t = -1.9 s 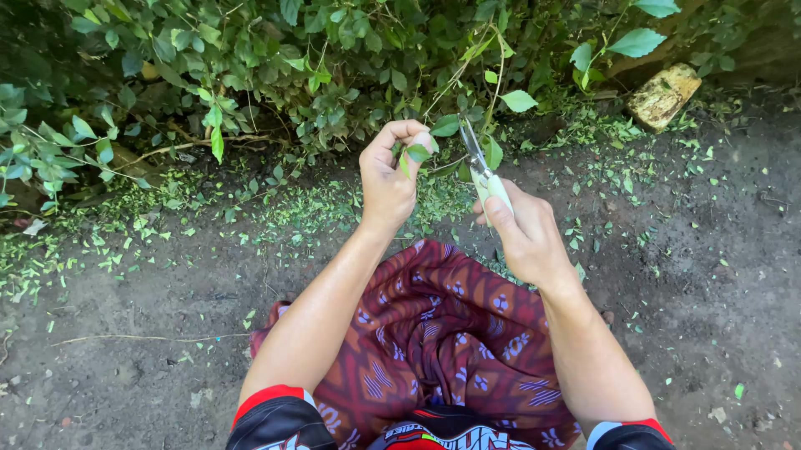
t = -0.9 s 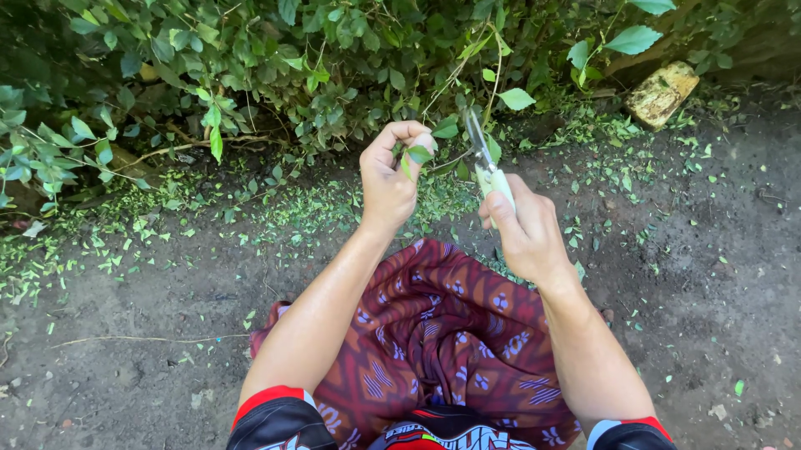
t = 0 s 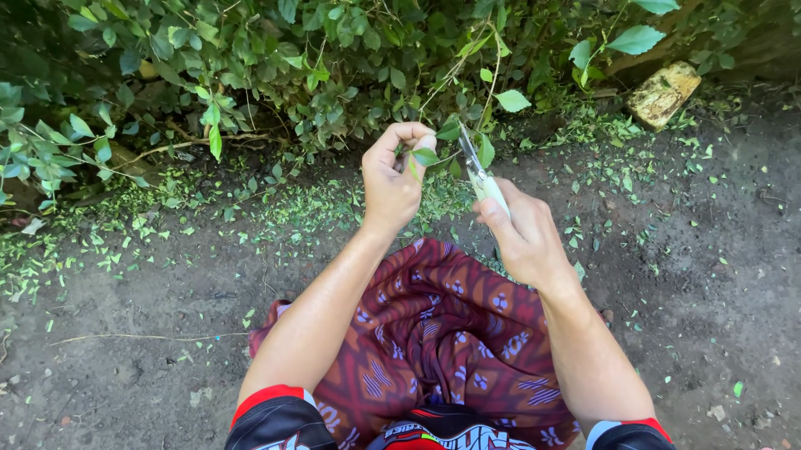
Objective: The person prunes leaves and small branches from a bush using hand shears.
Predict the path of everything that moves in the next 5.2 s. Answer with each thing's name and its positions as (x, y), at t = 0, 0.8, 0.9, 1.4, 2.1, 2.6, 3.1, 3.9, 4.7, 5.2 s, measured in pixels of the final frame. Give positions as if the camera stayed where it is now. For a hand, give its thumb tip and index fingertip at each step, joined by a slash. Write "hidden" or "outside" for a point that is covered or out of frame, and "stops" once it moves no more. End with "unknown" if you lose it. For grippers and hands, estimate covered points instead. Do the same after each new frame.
white-handled pruning shears: (479, 175) (482, 175) (478, 176) (476, 179) (480, 174) (472, 180) (475, 179) (468, 182) (484, 171) (465, 184)
right hand: (485, 199)/(479, 188) (490, 197)/(481, 193) (486, 198)/(479, 192) (483, 201)/(479, 190) (487, 196)/(479, 192) (479, 201)/(473, 188) (483, 200)/(478, 201) (475, 203)/(468, 195) (493, 191)/(482, 200) (470, 204)/(465, 193)

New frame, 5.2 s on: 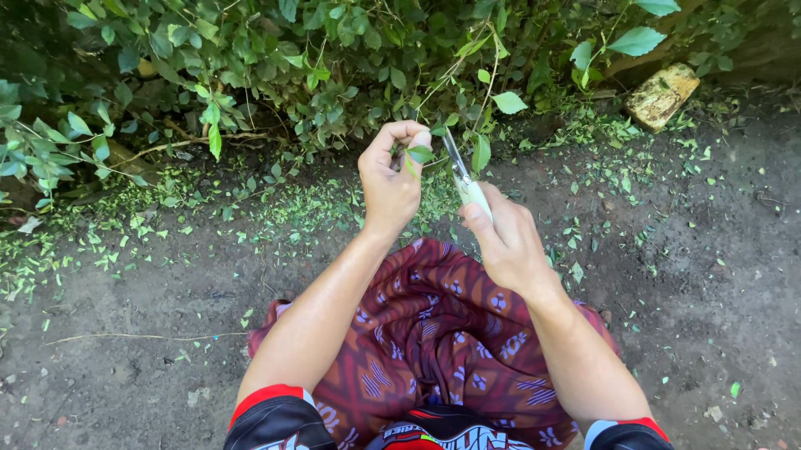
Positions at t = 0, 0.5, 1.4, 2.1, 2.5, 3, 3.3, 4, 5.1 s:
white-handled pruning shears: (466, 184) (464, 184) (465, 183) (474, 180) (474, 181) (470, 182) (473, 181) (486, 173) (482, 175)
thin leafy branch: (425, 136) (427, 137) (427, 136) (429, 136) (422, 134) (416, 127) (420, 128) (426, 127) (436, 122)
left hand: (425, 137)/(425, 136) (426, 138)/(426, 136) (427, 138)/(428, 135) (430, 139)/(431, 135) (422, 136)/(423, 127) (427, 138)/(425, 138) (433, 143)/(429, 143) (431, 142)/(427, 149) (434, 148)/(442, 138)
right hand: (470, 204)/(465, 193) (468, 204)/(466, 194) (470, 205)/(469, 194) (479, 200)/(483, 208) (477, 202)/(477, 195) (468, 210)/(481, 182) (471, 207)/(480, 185) (489, 195)/(492, 198) (489, 196)/(487, 191)

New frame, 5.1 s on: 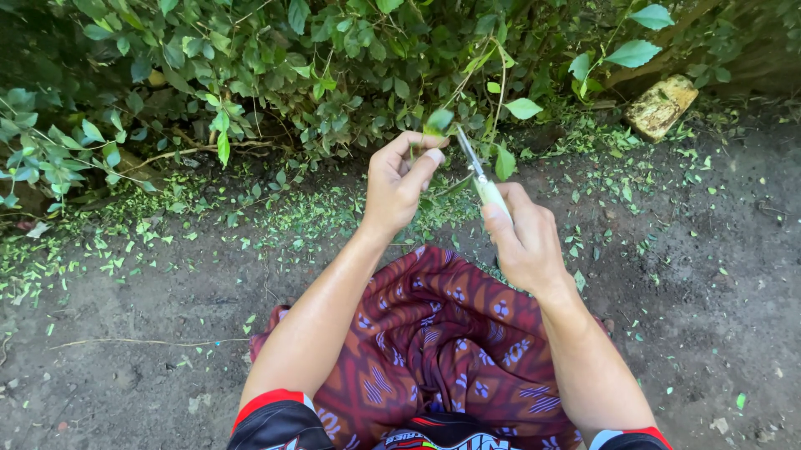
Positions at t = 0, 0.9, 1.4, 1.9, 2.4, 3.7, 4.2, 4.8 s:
white-handled pruning shears: (483, 183) (517, 182) (547, 182) (543, 174) (544, 171) (523, 170) stops
thin leafy branch: (438, 131) (468, 137) (486, 124) (501, 120) (499, 119) (483, 118) stops
left hand: (436, 157)/(443, 147) (450, 155)/(451, 154) (466, 131)/(462, 134) (481, 127)/(477, 133) (480, 128)/(477, 133) (464, 128)/(462, 133) stops
right hand: (490, 203)/(487, 198) (526, 201)/(512, 203) (558, 206)/(534, 200) (552, 197)/(536, 178) (554, 190)/(538, 182) (532, 189)/(517, 182) (535, 188)/(526, 197) (539, 190)/(523, 189)

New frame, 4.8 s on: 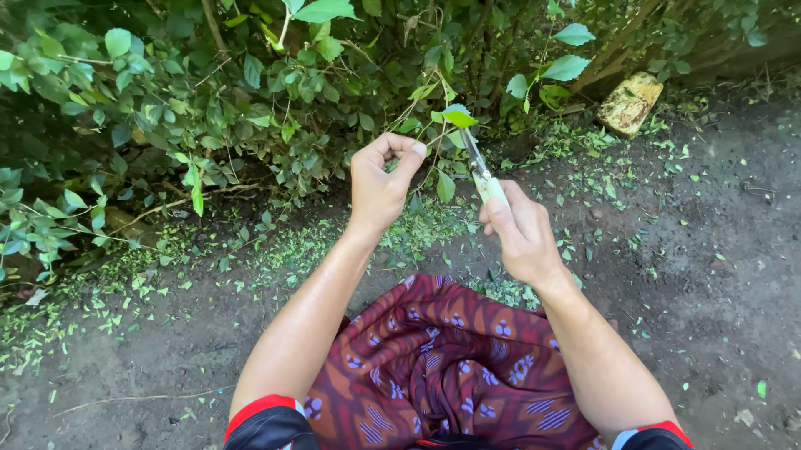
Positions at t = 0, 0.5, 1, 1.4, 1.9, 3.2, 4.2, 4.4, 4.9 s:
right hand: (494, 197)/(483, 198) (488, 202)/(481, 191) (493, 198)/(491, 217) (489, 199)/(475, 201) (488, 201)/(476, 197) (484, 203)/(475, 197) (484, 204)/(472, 200) (483, 204)/(474, 199) (484, 203)/(486, 213)

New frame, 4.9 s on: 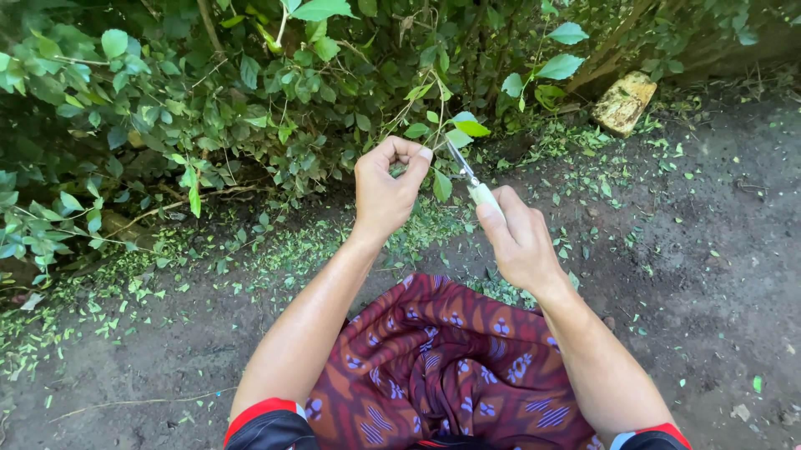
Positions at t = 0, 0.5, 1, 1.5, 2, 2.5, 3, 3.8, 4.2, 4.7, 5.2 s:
right hand: (484, 203)/(486, 213) (487, 204)/(470, 207) (486, 204)/(469, 203) (491, 199)/(480, 215) (482, 205)/(470, 202) (485, 203)/(477, 218) (491, 205)/(460, 197) (476, 226)/(454, 202) (466, 237)/(450, 210) (467, 228)/(457, 216) (487, 206)/(464, 214)

